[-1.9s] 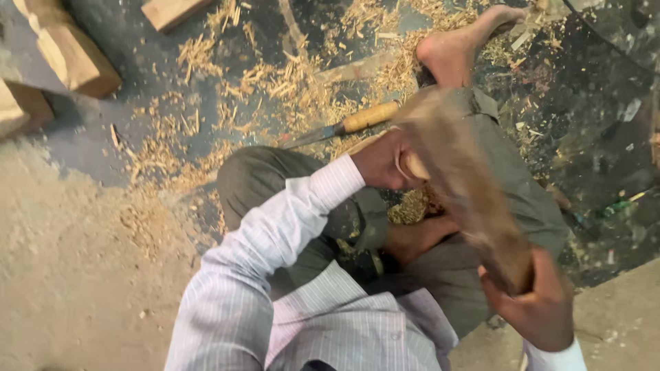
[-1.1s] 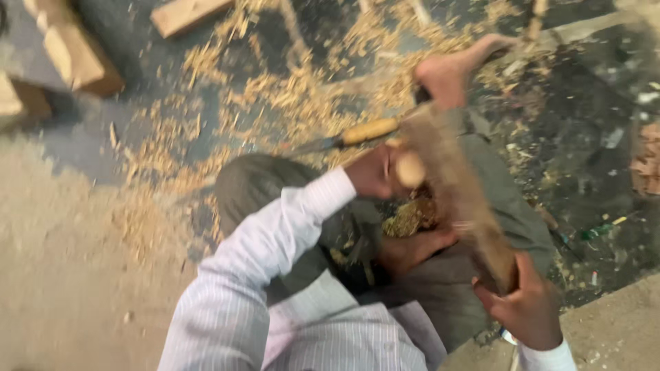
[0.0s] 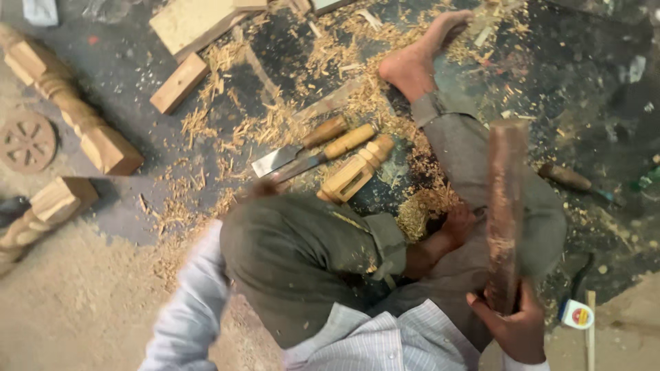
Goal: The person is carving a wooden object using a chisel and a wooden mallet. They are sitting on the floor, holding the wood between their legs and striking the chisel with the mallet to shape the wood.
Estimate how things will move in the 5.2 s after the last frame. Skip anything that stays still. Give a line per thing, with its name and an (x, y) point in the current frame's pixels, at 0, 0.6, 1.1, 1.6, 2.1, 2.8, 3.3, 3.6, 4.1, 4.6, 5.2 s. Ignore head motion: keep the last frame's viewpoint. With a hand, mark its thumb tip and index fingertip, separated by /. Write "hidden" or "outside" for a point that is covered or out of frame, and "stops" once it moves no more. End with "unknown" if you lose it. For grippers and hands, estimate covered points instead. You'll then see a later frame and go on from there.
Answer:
long dark wooden mallet block: (505, 214) (465, 219) (453, 219) (455, 219) (449, 220) (458, 223) (568, 225) (568, 230) (582, 204) (582, 217) (579, 217)
turned wooden leg with mortise slot: (351, 175) (351, 185) (316, 175) (357, 210) (353, 184) (367, 180) (399, 137) (466, 158) (520, 224) (506, 215) (499, 215)
left hand: (272, 198)/(263, 193) (294, 235)/(284, 224) (291, 235)/(280, 219) (294, 239)/(281, 218) (320, 218)/(310, 190) (325, 214)/(318, 188) (347, 196)/(345, 152) (393, 209)/(403, 149) (421, 249)/(449, 197) (419, 249)/(444, 201) (418, 250)/(440, 202)
right hand: (473, 300)/(495, 290) (455, 302)/(480, 289) (451, 301)/(476, 285) (455, 299)/(481, 284) (456, 300)/(480, 281) (460, 303)/(485, 283) (485, 298)/(503, 277) (491, 292)/(511, 267) (490, 306)/(511, 274) (498, 316)/(511, 287) (495, 315)/(511, 283)

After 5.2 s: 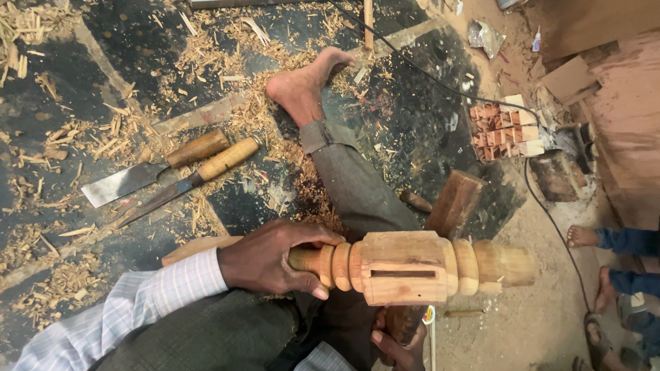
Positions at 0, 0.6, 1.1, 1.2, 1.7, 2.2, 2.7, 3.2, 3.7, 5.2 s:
long dark wooden mallet block: (433, 242) (436, 251) (441, 241) (437, 243) (432, 245) (419, 246) (425, 237) (430, 234) (437, 236) (474, 265)
narrow chisel with blue band and orange handle: (194, 179) (194, 179) (194, 179) (194, 179) (194, 179) (205, 164) (133, 97) (188, 111) (298, 147) (329, 184)
turned wooden leg with mortise slot: (405, 268) (392, 255) (264, 221) (252, 217) (246, 208) (242, 196) stops
left hand: (321, 299)/(340, 244) (314, 290)/(331, 238) (224, 268)/(223, 229) (219, 263)/(214, 227) (219, 252)/(205, 226) (212, 175)/(209, 153) (115, 78)/(109, 45) (248, 158)/(209, 67) (329, 180)/(320, 135) (341, 205)/(352, 164)
right hand: (377, 338)/(388, 304) (380, 339)/(392, 304) (382, 330)/(395, 301) (382, 329)/(395, 302) (380, 321)/(389, 302) (361, 295)/(370, 275) (364, 300)/(374, 276) (377, 323)/(388, 294) (386, 322)/(396, 296) (416, 308)/(430, 284)

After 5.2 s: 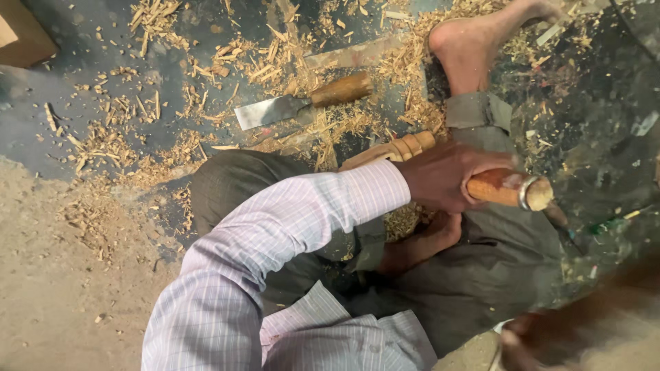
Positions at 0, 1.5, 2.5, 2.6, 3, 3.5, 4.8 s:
long dark wooden mallet block: (608, 314) outside outside outside (545, 232) (561, 251) (633, 282)
narrow chisel with blue band and orange handle: (490, 185) (489, 184) (479, 170) (478, 171) (449, 200) (488, 188) (476, 214)
left hand: (484, 206)/(518, 165) (481, 202)/(517, 169) (469, 194)/(498, 166) (471, 196)/(503, 167) (464, 210)/(476, 186) (484, 207)/(512, 170) (472, 231)/(509, 194)
right hand: (510, 325)/(537, 309) (566, 321)/(600, 314) (555, 326)/(606, 305) (554, 326)/(605, 308) (494, 326)/(521, 307) (479, 333)/(497, 317) (515, 326)/(536, 320)

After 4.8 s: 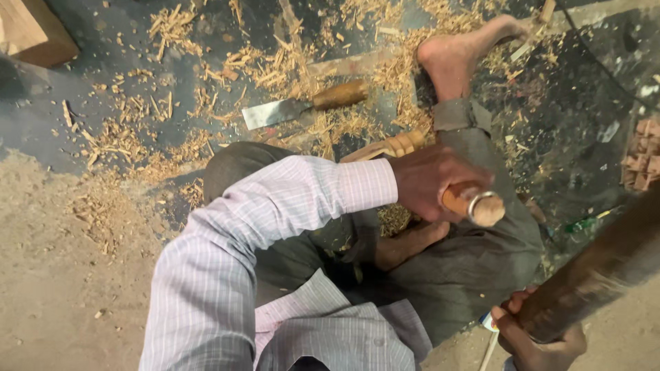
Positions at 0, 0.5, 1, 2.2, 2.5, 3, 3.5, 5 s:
long dark wooden mallet block: (603, 263) (530, 203) (591, 199) (507, 231) (497, 229) (485, 230) (481, 233) (547, 188)
wide flat chisel with wooden handle: (307, 105) (307, 105) (307, 105) (307, 105) (307, 105) (380, 51) (402, 80) (437, 178)
narrow chisel with blue band and orange handle: (461, 199) (452, 195) (451, 184) (384, 56) (308, 54) hidden hidden (293, 89)
left hand: (458, 217)/(490, 181) (444, 209)/(493, 183) (441, 200)/(482, 177) (422, 78)/(395, 14) (348, 70)/(338, 33) (380, 65)/(389, 30) (376, 31)/(395, 7) (439, 198)/(451, 179)
right hand: (501, 311)/(520, 305) (501, 311)/(533, 292) (522, 312)/(554, 286) (460, 302)/(473, 287) (453, 301)/(469, 284) (444, 301)/(461, 291) (442, 303)/(460, 290) (488, 297)/(522, 282)

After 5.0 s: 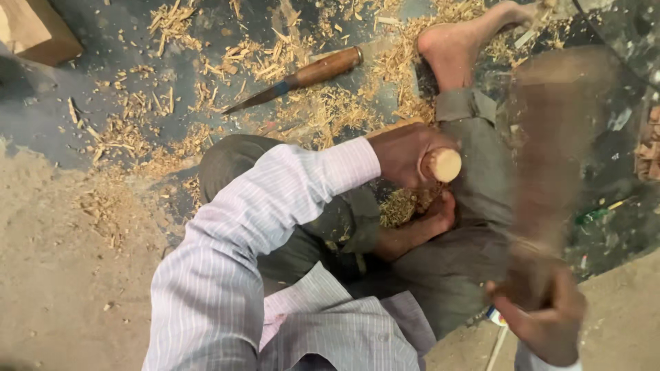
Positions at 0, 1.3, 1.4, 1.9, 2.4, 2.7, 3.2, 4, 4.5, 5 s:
long dark wooden mallet block: (552, 175) (600, 182) (619, 300) (627, 268) (465, 168) (508, 173) (454, 178) (631, 286) (483, 177) (513, 166)
wide flat chisel with wooden handle: (435, 165) (436, 157) (435, 160) (429, 165) (420, 155) (415, 126) (418, 162) (439, 144) (437, 169) (436, 160)
left hand: (439, 187)/(452, 167) (437, 177)/(449, 154) (431, 175)/(452, 155) (427, 178)/(446, 155) (420, 168)/(440, 143) (435, 152)/(437, 120) (427, 179)/(439, 156) (442, 162)/(457, 142) (435, 192)/(466, 155) (428, 181)/(451, 157)
right hand: (491, 287)/(526, 272) (501, 281)/(530, 257) (503, 302)/(511, 290) (502, 279)/(534, 261) (476, 263)/(511, 234) (458, 269)/(479, 254) (472, 262)/(494, 245) (514, 288)/(548, 275) (485, 277)/(516, 256) (485, 273)/(517, 250)

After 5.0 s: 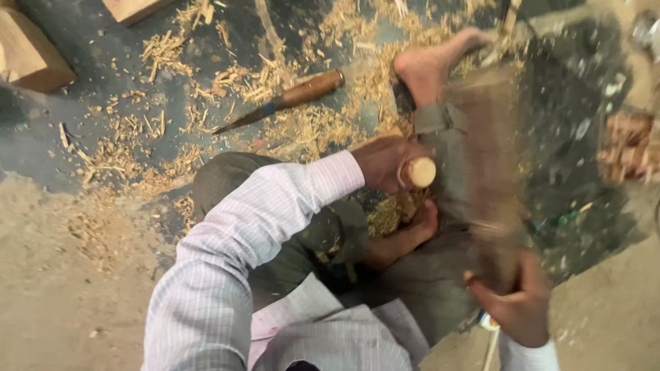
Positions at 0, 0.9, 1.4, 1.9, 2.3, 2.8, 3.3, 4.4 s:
long dark wooden mallet block: (487, 175) (449, 181) (516, 241) (460, 231) (452, 227) (452, 227) (456, 228) (513, 252)
wide flat chisel with wooden handle: (415, 172) (401, 154) hidden hidden hidden hidden hidden (370, 123)
turned wooden leg with mortise slot: (371, 144) (364, 151) (360, 154) (341, 127) (335, 139) (326, 134) (338, 151) hidden
left hand: (410, 192)/(430, 170) (417, 169)/(424, 136) (355, 181)/(356, 141) (338, 154)/(329, 132) (336, 154)/(328, 135) (320, 147)/(302, 129) (322, 182)/(312, 157) (405, 144)/(390, 129)
right hand: (470, 278)/(497, 255) (452, 270)/(475, 242) (451, 307)/(471, 304) (425, 299)/(453, 293) (422, 298)/(448, 294) (422, 297)/(449, 296) (427, 298)/(455, 292) (461, 321)/(483, 304)

